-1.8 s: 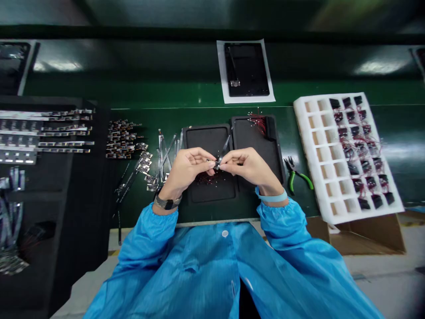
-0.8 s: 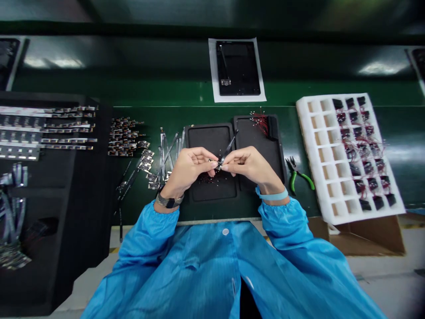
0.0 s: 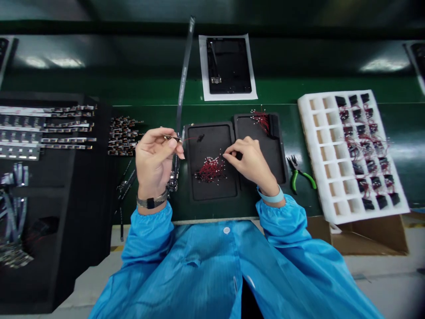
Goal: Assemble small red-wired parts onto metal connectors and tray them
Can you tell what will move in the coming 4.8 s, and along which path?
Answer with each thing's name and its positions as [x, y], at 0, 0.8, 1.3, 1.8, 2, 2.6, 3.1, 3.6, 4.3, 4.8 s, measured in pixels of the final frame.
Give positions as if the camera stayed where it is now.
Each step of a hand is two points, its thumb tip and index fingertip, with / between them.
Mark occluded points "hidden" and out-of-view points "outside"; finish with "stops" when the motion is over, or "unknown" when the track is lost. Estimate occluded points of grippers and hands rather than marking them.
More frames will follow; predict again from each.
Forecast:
silver flex cable with connector board: [182, 93] [194, 124] [201, 131] [203, 154] [213, 162] [215, 167] [214, 170] [215, 170] [308, 79] outside
shallow black tray of red-wired parts: [212, 161] [207, 167] stops
small red-wired part: hidden [210, 160] [211, 156] [217, 158] [216, 162] [216, 168] [216, 170] [216, 170] hidden hidden
left hand: [180, 140]/[172, 135] [188, 143]/[184, 136] [188, 142]/[184, 139] [203, 155]/[205, 145] [210, 163]/[213, 154] [211, 166]/[216, 165] [213, 169]/[216, 167] [214, 169]/[216, 166] [292, 86]/[295, 74] outside
right hand: [225, 155]/[227, 158] [212, 157]/[213, 159] [212, 155]/[213, 156] [220, 160]/[219, 160] [217, 165]/[218, 167] [216, 170]/[218, 173] [216, 172]/[217, 173] [216, 171]/[217, 172] [240, 152]/[237, 155] unknown

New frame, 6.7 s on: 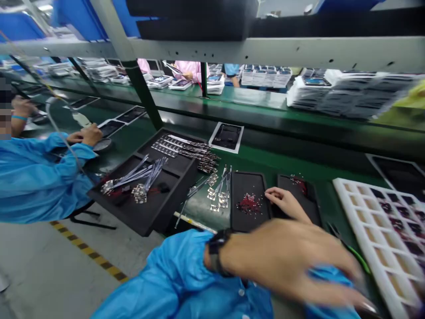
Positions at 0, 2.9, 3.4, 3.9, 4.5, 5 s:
silver flex cable with connector board: hidden [264, 169] [265, 175] [265, 175] [265, 187] [265, 188]

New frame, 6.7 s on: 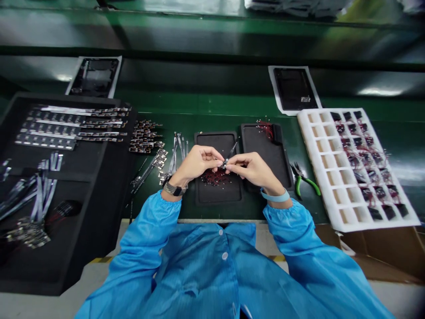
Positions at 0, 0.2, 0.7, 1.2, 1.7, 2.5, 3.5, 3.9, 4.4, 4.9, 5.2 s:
silver flex cable with connector board: [228, 157] [229, 156] [229, 158] [221, 147] [199, 130] [215, 132] [221, 159] [225, 158] stops
small red-wired part: hidden hidden hidden hidden [217, 166] [216, 163] [225, 161] [220, 167] stops
left hand: [226, 165]/[223, 162] [225, 165]/[223, 162] [225, 166]/[223, 163] [219, 152]/[215, 150] [201, 140]/[194, 132] [204, 139]/[200, 139] [216, 157]/[219, 150] [218, 164]/[222, 164] [218, 166]/[221, 167] stops
right hand: [225, 167]/[225, 171] [225, 167]/[225, 171] [224, 169]/[225, 171] [233, 160]/[230, 157] [218, 166]/[221, 164] [218, 166]/[218, 162] [224, 162]/[226, 163] [221, 169]/[224, 171] [220, 171]/[223, 173] stops

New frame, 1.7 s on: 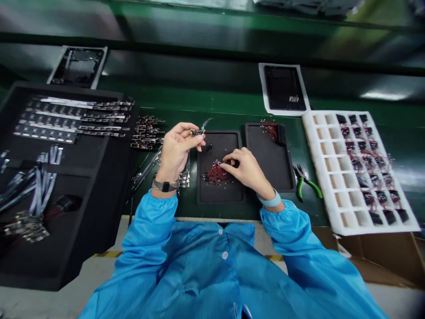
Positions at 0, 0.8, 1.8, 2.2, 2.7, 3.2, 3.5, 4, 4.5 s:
silver flex cable with connector board: [203, 128] [219, 130] [224, 158] stops
small red-wired part: [220, 165] [219, 162] [228, 161] [224, 166] [223, 167] [222, 168] [223, 169] [223, 169] [225, 166]
left hand: [205, 138]/[198, 130] [208, 137]/[204, 137] [219, 156]/[222, 149] [221, 163]/[225, 164] [221, 165]/[224, 166] [220, 165]/[223, 167] [221, 167]/[223, 168] [221, 168]/[222, 168] [223, 164]/[223, 163]
right hand: [221, 165]/[223, 163] [221, 165]/[221, 161] [228, 161]/[230, 163] [225, 168]/[227, 170] [223, 171]/[226, 173] [223, 170]/[225, 172] [223, 172]/[225, 173] [224, 172]/[225, 173] [227, 168]/[226, 166]

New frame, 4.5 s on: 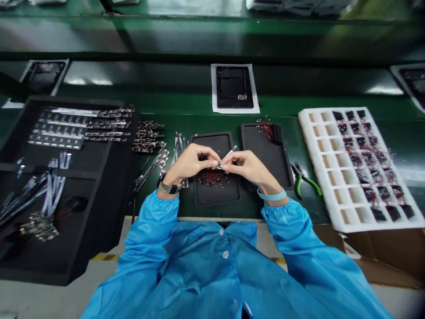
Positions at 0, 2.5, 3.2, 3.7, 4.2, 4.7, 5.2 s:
silver flex cable with connector board: [224, 159] [373, 100] stops
silver flex cable with connector board: hidden hidden hidden hidden [175, 167] [217, 143] [219, 137]
left hand: [218, 164]/[219, 162] [414, 100]/[412, 97] [179, 171]/[179, 168] [173, 194]/[174, 187] [179, 184]/[179, 185] [217, 148]/[213, 147] [217, 149]/[214, 148]

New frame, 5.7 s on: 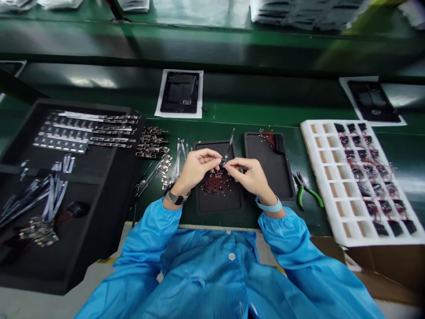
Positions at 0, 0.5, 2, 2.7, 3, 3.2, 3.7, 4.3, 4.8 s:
silver flex cable with connector board: [227, 153] [228, 157] [219, 154] [217, 143] [214, 134] [207, 154] [219, 163] stops
small red-wired part: hidden hidden hidden [210, 176] [214, 172] [217, 172] [219, 175] stops
left hand: [223, 161]/[221, 159] [222, 165]/[221, 164] [215, 158]/[211, 156] [202, 151]/[200, 147] [197, 147]/[193, 142] [202, 151]/[199, 143] [216, 173]/[220, 172] stops
right hand: [225, 167]/[224, 170] [223, 170]/[223, 174] [233, 162]/[231, 161] [212, 176]/[211, 179] [217, 171]/[216, 173] [219, 172]/[218, 172] [221, 177]/[222, 180] [219, 180]/[220, 182] [218, 179]/[219, 182]

